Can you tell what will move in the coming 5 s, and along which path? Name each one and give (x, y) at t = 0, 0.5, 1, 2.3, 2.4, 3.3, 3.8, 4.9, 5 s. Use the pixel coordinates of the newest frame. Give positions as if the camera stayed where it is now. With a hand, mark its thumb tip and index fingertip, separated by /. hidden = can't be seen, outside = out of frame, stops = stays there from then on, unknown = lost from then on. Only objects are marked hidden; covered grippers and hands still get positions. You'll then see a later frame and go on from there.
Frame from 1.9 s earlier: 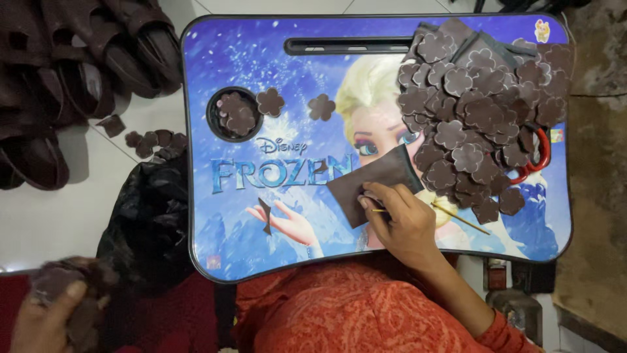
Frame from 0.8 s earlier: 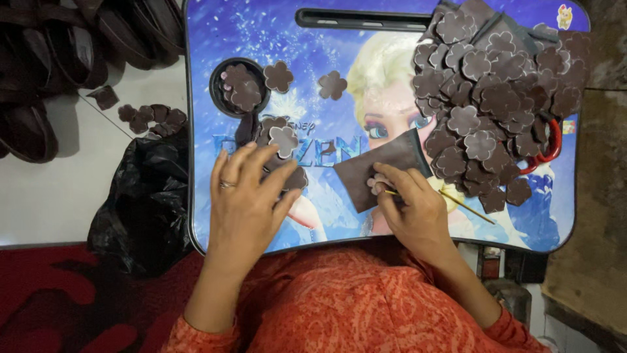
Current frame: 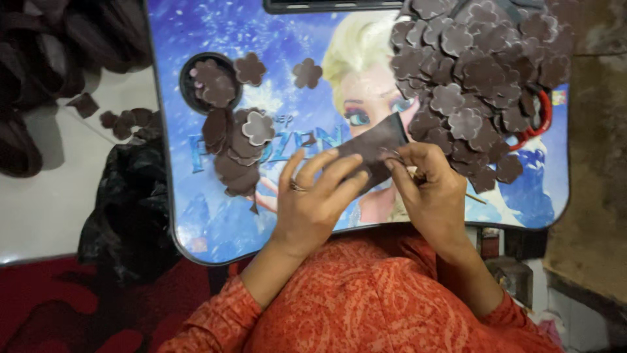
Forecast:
pale pink flower template: (389, 156) (393, 150) (364, 162) (356, 152) stops
thin yellow pen refill: (415, 174) (424, 158) (403, 157) (401, 149) (392, 153) (379, 157) (385, 161) stops
brown leather flower cutout: (355, 173) (357, 173) (357, 170) (352, 160) stops
left hand: (347, 188)/(356, 176) (356, 188)/(344, 160) (355, 175)/(343, 154) (351, 167)/(340, 143) (349, 167)/(338, 143) (339, 163)/(334, 142) stops
right hand: (392, 160)/(400, 150) (406, 152)/(405, 137) (380, 161)/(380, 151) (381, 151)/(379, 131) (372, 158)/(372, 132) (357, 159)/(363, 134) (365, 157)/(364, 140) stops

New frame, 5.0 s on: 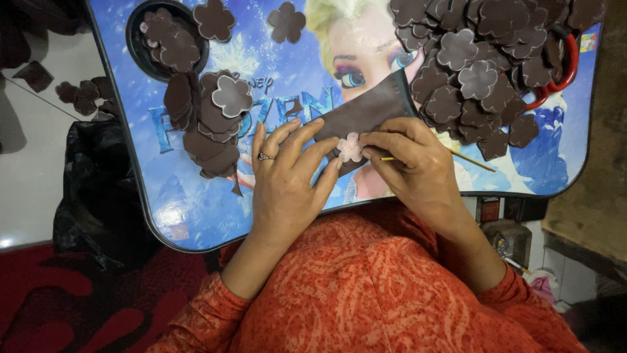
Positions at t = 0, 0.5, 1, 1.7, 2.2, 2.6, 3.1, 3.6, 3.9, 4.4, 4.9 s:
pale pink flower template: (351, 148) (351, 148) (355, 148) (356, 146) (355, 148) (350, 146) (343, 142) (336, 138) (334, 137) (331, 135) (327, 145)
thin yellow pen refill: (388, 159) (389, 159) (391, 157) (391, 155) (423, 142) (405, 148) (380, 141) (375, 138) (372, 136) (368, 133) (372, 150)
left hand: (337, 162)/(332, 143) (339, 164)/(334, 144) (342, 164)/(338, 145) (345, 168)/(356, 143) (338, 183)/(355, 143) (331, 178)/(346, 143) (337, 158)/(325, 129) (330, 156)/(317, 133) (328, 155)/(316, 133) (328, 154)/(313, 130) (314, 186)/(324, 150)
right hand: (369, 153)/(366, 137) (369, 153)/(366, 135) (373, 154)/(373, 138) (374, 155)/(373, 138) (445, 144)/(425, 141) (390, 146)/(387, 142) (360, 148)/(360, 134) (351, 143)/(351, 130) (351, 140)/(350, 128) (348, 138)/(346, 126) (390, 135)/(368, 138)

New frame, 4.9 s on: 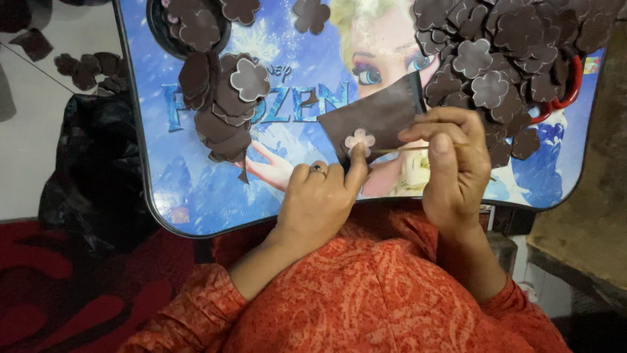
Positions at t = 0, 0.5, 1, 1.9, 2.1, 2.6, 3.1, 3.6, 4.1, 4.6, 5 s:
pale pink flower template: (360, 142) (356, 151) (355, 154) (352, 161) stops
thin yellow pen refill: (411, 149) (374, 171) (372, 181) (367, 184) (360, 177) (365, 172) (377, 170) (385, 171) (382, 182) (384, 180) (383, 189)
left hand: (343, 182)/(358, 147) (344, 194)/(349, 159) (343, 198)/(351, 171) (340, 201)/(348, 166) (338, 201)/(345, 169) (340, 199)/(344, 167) (339, 200)/(345, 165) (339, 197)/(347, 163) (341, 195)/(349, 165) (339, 196)/(350, 165) (335, 198)/(350, 167)
right hand: (431, 136)/(408, 137) (369, 167)/(369, 163) (365, 178)/(365, 173) (365, 180)/(365, 178) (363, 175)/(360, 172) (368, 170)/(369, 170) (379, 164)/(380, 164) (391, 169)/(392, 169) (387, 180)/(388, 180) (390, 179)/(392, 179) (385, 185)/(386, 187)

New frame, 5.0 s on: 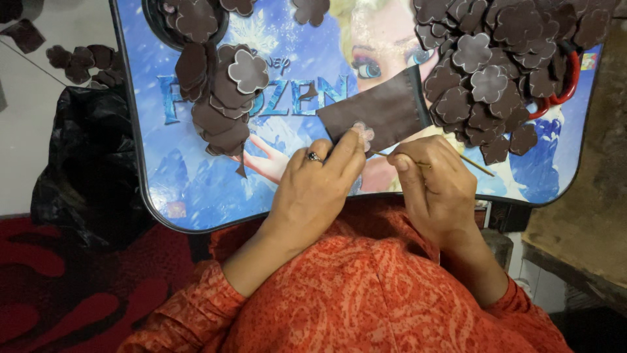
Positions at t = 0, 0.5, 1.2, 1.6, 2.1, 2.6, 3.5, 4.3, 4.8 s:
pale pink flower template: (361, 135) (361, 136) (357, 141) (354, 144) (351, 144) (350, 144) (349, 141) (346, 148) (338, 126)
thin yellow pen refill: (396, 158) (392, 160) (402, 153) (376, 171) (364, 169) (370, 166) (358, 161) (392, 168) (405, 144)
left hand: (342, 172)/(358, 138) (342, 168)/(358, 139) (342, 170)/(358, 143) (335, 152)/(352, 146) (335, 149)/(348, 147) (335, 149)/(348, 147) (334, 146)/(349, 143) (339, 144)/(353, 137) (339, 128)/(331, 115)
right hand: (397, 153)/(399, 155) (394, 155)/(395, 157) (405, 148)/(404, 150) (379, 168)/(379, 167) (367, 169)/(368, 169) (375, 166)/(377, 166) (362, 163)/(364, 159) (419, 166)/(404, 168) (396, 143)/(391, 134)

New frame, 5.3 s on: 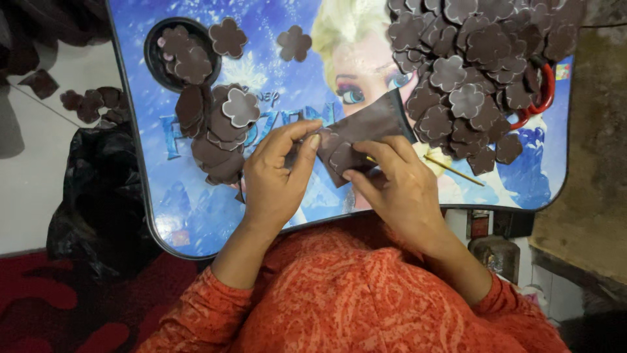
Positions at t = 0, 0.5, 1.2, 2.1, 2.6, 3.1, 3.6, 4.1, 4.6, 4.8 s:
bunch of brown leather flower cutouts: (216, 132) (216, 132) (216, 132) (216, 141) (223, 143) stops
pale pink flower template: (327, 139) (336, 135) (367, 160) (352, 179) (387, 167) (370, 155) (348, 153) (345, 153) (351, 152) (352, 153)
thin yellow pen refill: (372, 160) (385, 163) (448, 158) (382, 178) (420, 174) (411, 158) (383, 148) (374, 151) (389, 158) (383, 158)
brown leather flower cutout: (241, 107) (241, 107) (241, 107) (239, 121) (347, 156) (349, 154) (345, 152) (344, 151) (351, 151) (351, 151)
left hand: (314, 139)/(315, 123) (325, 140)/(324, 126) (357, 165)/(358, 153) (254, 135)/(241, 114) (332, 169)/(325, 137) (341, 174)/(335, 146) (337, 172)/(332, 148) (342, 172)/(331, 149) (343, 171)/(337, 151) (345, 172)/(338, 150)
right hand: (349, 173)/(360, 145) (354, 170)/(365, 143) (428, 165)/(441, 144) (362, 183)/(367, 175) (399, 166)/(401, 159) (384, 154)/(385, 143) (360, 148)/(363, 139) (354, 152)/(363, 143) (370, 168)/(372, 142) (362, 172)/(363, 139)

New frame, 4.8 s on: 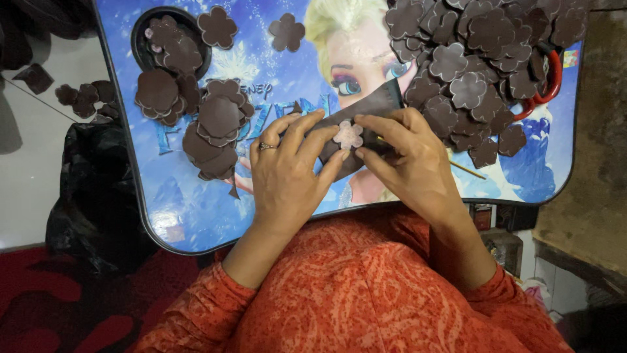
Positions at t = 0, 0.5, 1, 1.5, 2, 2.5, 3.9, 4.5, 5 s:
thin yellow pen refill: (382, 138) (384, 135) (385, 136) (382, 136) (382, 136) (406, 125) (397, 128) (405, 135) (375, 154)
left hand: (341, 154)/(334, 131) (341, 153)/(333, 130) (343, 152)/(333, 129) (339, 152)/(332, 129) (339, 148)/(334, 126) (345, 149)/(354, 131) (346, 146)/(357, 128) (358, 166)/(354, 131) (341, 175)/(344, 136)
right hand: (360, 154)/(361, 118) (360, 153)/(364, 118) (362, 153)/(364, 118) (361, 153)/(362, 118) (359, 152)/(363, 118) (388, 135)/(386, 115) (377, 132)/(376, 114) (429, 128)/(410, 129) (360, 148)/(362, 146)

